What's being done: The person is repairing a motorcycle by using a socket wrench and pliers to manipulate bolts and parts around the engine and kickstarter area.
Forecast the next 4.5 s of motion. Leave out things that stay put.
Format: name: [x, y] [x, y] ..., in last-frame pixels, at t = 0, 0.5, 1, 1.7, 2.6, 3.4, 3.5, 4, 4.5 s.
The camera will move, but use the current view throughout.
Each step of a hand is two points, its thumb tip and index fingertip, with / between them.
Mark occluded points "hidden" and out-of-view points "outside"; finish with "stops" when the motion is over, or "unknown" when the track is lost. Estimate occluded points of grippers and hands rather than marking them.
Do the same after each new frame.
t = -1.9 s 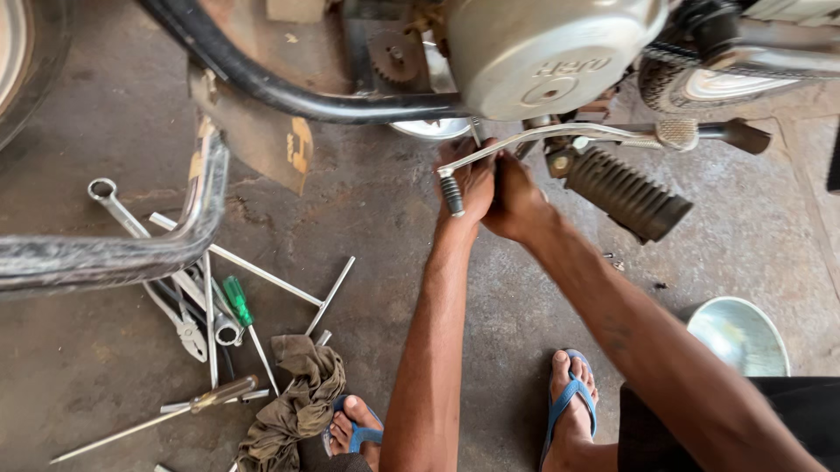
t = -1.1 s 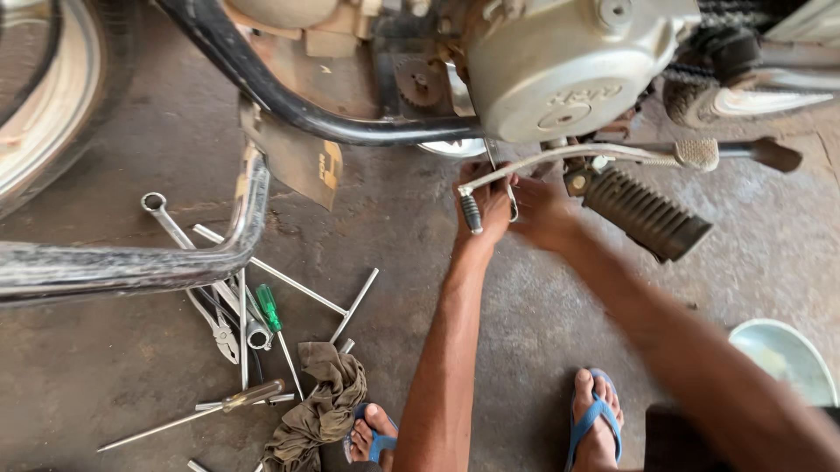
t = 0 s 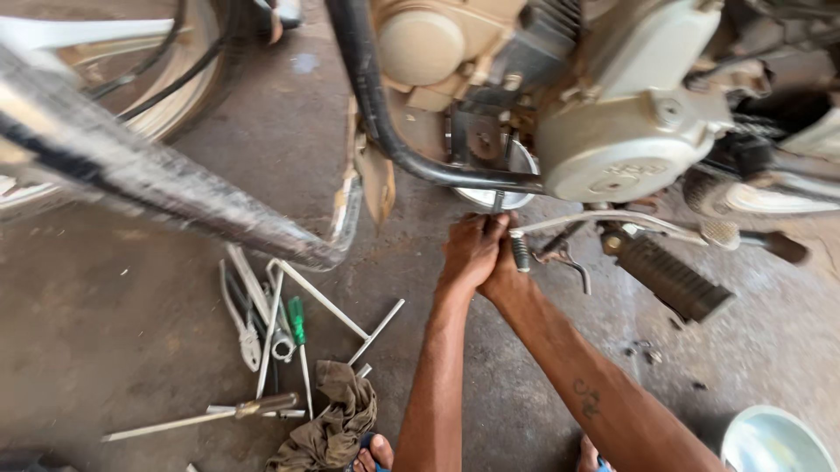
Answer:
long steel ring spanner: [500, 197] [512, 223] [540, 205] hidden hidden [476, 209] [477, 208] [502, 221] [537, 196]
left hand: [504, 213]/[499, 221] [529, 234]/[526, 224] [551, 219]/[553, 211] [579, 215]/[570, 201] [577, 206]/[574, 194] [485, 229]/[489, 239] [484, 228]/[489, 239] [511, 250]/[514, 251] [553, 227]/[548, 204]
right hand: [486, 209]/[460, 213] [528, 287]/[516, 283] [578, 260]/[572, 256] [618, 227]/[606, 220] [597, 248]/[596, 243] [469, 271]/[464, 262] [466, 272]/[462, 264] [503, 292]/[496, 284] [576, 264]/[570, 259]

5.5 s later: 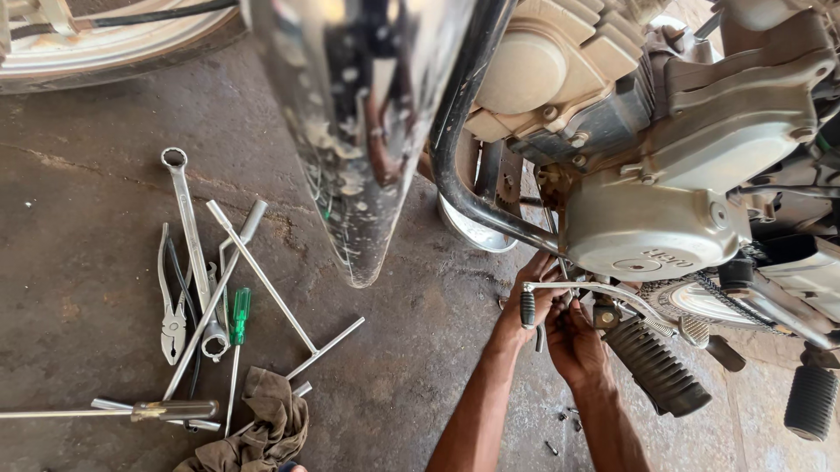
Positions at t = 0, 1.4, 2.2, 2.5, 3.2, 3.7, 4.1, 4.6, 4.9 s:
long steel ring spanner: [555, 239] [508, 251] [548, 234] [545, 235] [543, 242] [511, 252] [536, 241] stops
left hand: [570, 285]/[565, 244] [512, 274]/[513, 280] [563, 261]/[563, 249] [567, 269]/[567, 256] [558, 276]/[554, 247] [518, 273]/[523, 261] [552, 272]/[550, 246] [575, 272]/[573, 269] [582, 268]/[570, 246]
right hand: [575, 305]/[571, 300] [492, 327]/[482, 317] [566, 304]/[560, 300] [566, 311]/[563, 306] [548, 312]/[540, 298] [491, 324]/[480, 317] [547, 318]/[542, 310] [598, 296]/[591, 290] [603, 290]/[596, 280]

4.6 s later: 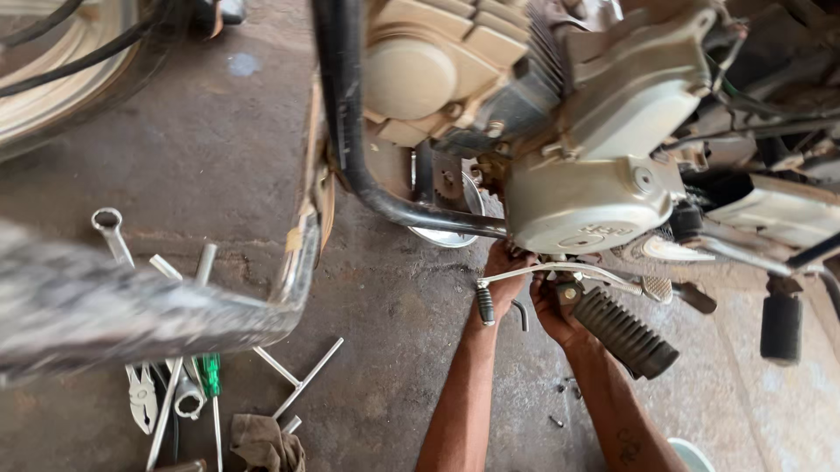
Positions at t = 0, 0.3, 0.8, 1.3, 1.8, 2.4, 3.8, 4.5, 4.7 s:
long steel ring spanner: [495, 228] [498, 226] [503, 223] [491, 235] [496, 234] [513, 223] [502, 229] [488, 231] [498, 221]
left hand: [537, 252]/[536, 249] [543, 247]/[529, 226] [540, 247]/[531, 227] [495, 253]/[489, 257] [514, 252]/[513, 241] [528, 255]/[527, 235] [522, 261]/[524, 252] [508, 253]/[505, 241] [515, 248]/[509, 234]
right hand: [567, 270]/[559, 265] [573, 261]/[564, 254] [558, 263]/[553, 256] [482, 300]/[473, 295] [522, 306]/[511, 297] [547, 289]/[541, 285] [522, 301]/[510, 288] [508, 317]/[498, 309] [531, 294]/[525, 289]

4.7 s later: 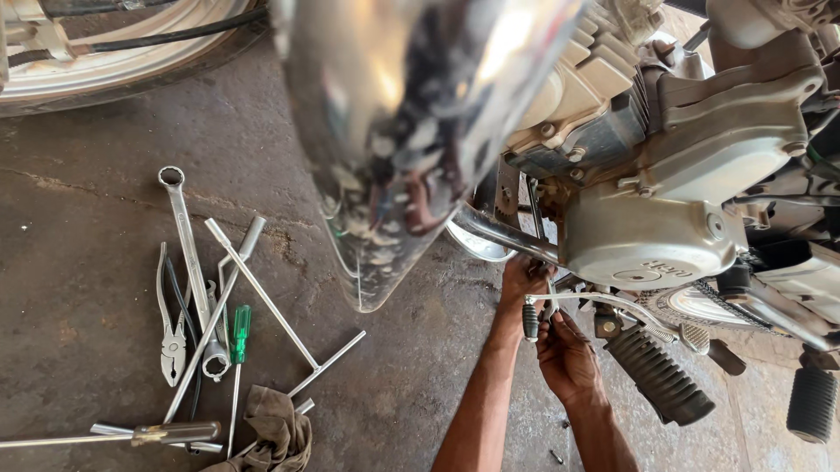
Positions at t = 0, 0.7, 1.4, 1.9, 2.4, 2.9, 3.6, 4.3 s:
left hand: [556, 271]/[552, 256] [531, 285]/[538, 282] [559, 277]/[557, 260] [567, 269]/[567, 262] [565, 272]/[565, 260] [562, 274]/[562, 263] [570, 272]/[570, 265] [567, 269]/[567, 252]
right hand: [560, 318]/[554, 312] [515, 323]/[510, 310] [557, 324]/[550, 316] [579, 309]/[575, 305] [579, 316]/[574, 313] [573, 313]/[570, 310] [589, 303]/[591, 296] [551, 321]/[542, 309]

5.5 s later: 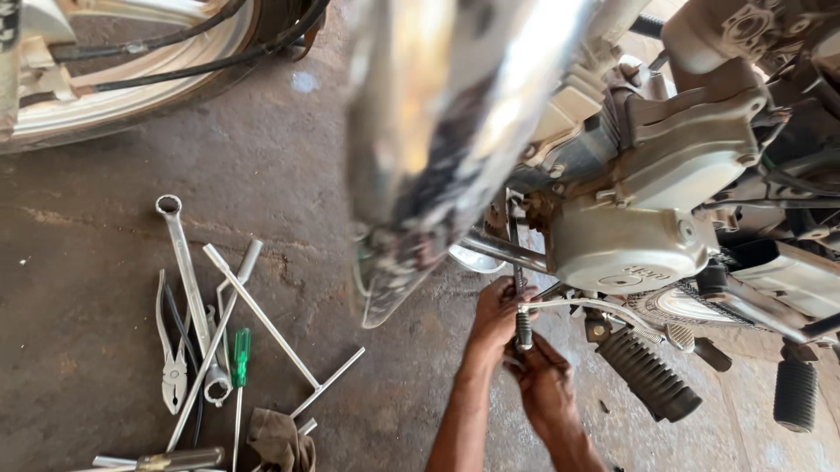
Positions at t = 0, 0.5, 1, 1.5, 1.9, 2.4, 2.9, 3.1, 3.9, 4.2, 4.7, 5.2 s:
long steel ring spanner: [516, 262] [538, 251] [520, 256] [500, 262] [502, 272] [531, 247] [522, 247] [518, 248] [497, 250] [515, 260] [523, 237] [530, 250]
left hand: [532, 295]/[530, 291] [550, 275]/[552, 266] [573, 287]/[575, 286] [508, 284]/[506, 293] [509, 291]/[509, 302] [545, 279]/[547, 269] [560, 269]/[557, 259] [559, 273]/[551, 261] [497, 272]/[501, 282] [528, 279]/[531, 277] [553, 270]/[551, 261] [550, 265]/[548, 252]
right hand: [526, 344]/[516, 337] [566, 319]/[560, 316] [597, 295]/[584, 287] [498, 329]/[492, 315] [494, 343]/[484, 337] [563, 321]/[559, 316] [590, 292]/[582, 289] [595, 292]/[586, 288] [482, 309]/[478, 300] [531, 332]/[522, 323] [562, 304]/[553, 298] [544, 305]/[540, 293]

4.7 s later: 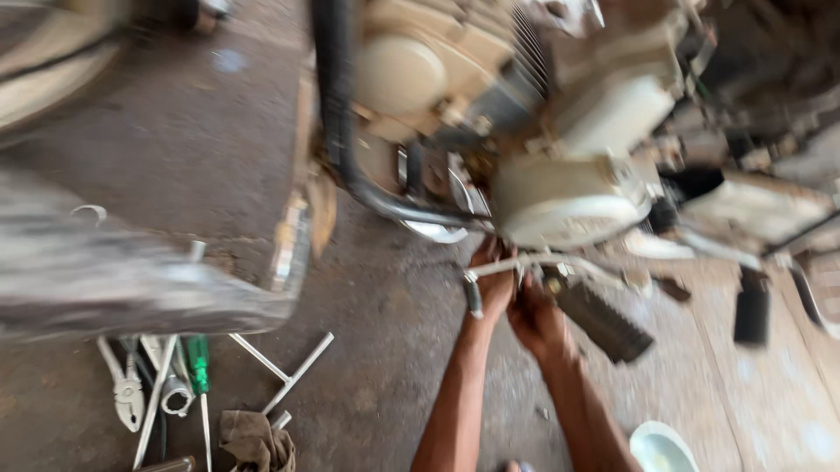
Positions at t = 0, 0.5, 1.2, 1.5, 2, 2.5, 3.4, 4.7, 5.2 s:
long steel ring spanner: [483, 216] [492, 229] [478, 222] [463, 233] [482, 235] [491, 219] [462, 243] [449, 245] [484, 232]
left hand: [514, 248]/[512, 239] [513, 243]/[510, 229] [494, 245]/[493, 239] [467, 246]/[474, 244] [493, 266]/[494, 253] [522, 260]/[514, 231] [479, 262]/[486, 263] [459, 269]/[460, 272] [500, 256]/[500, 239]
right hand: [531, 279]/[522, 274] [512, 283]/[507, 272] [493, 295]/[473, 284] [451, 291]/[441, 287] [493, 315]/[482, 302] [537, 285]/[533, 278] [464, 329]/[465, 317] [445, 317]/[434, 316] [508, 302]/[501, 296]

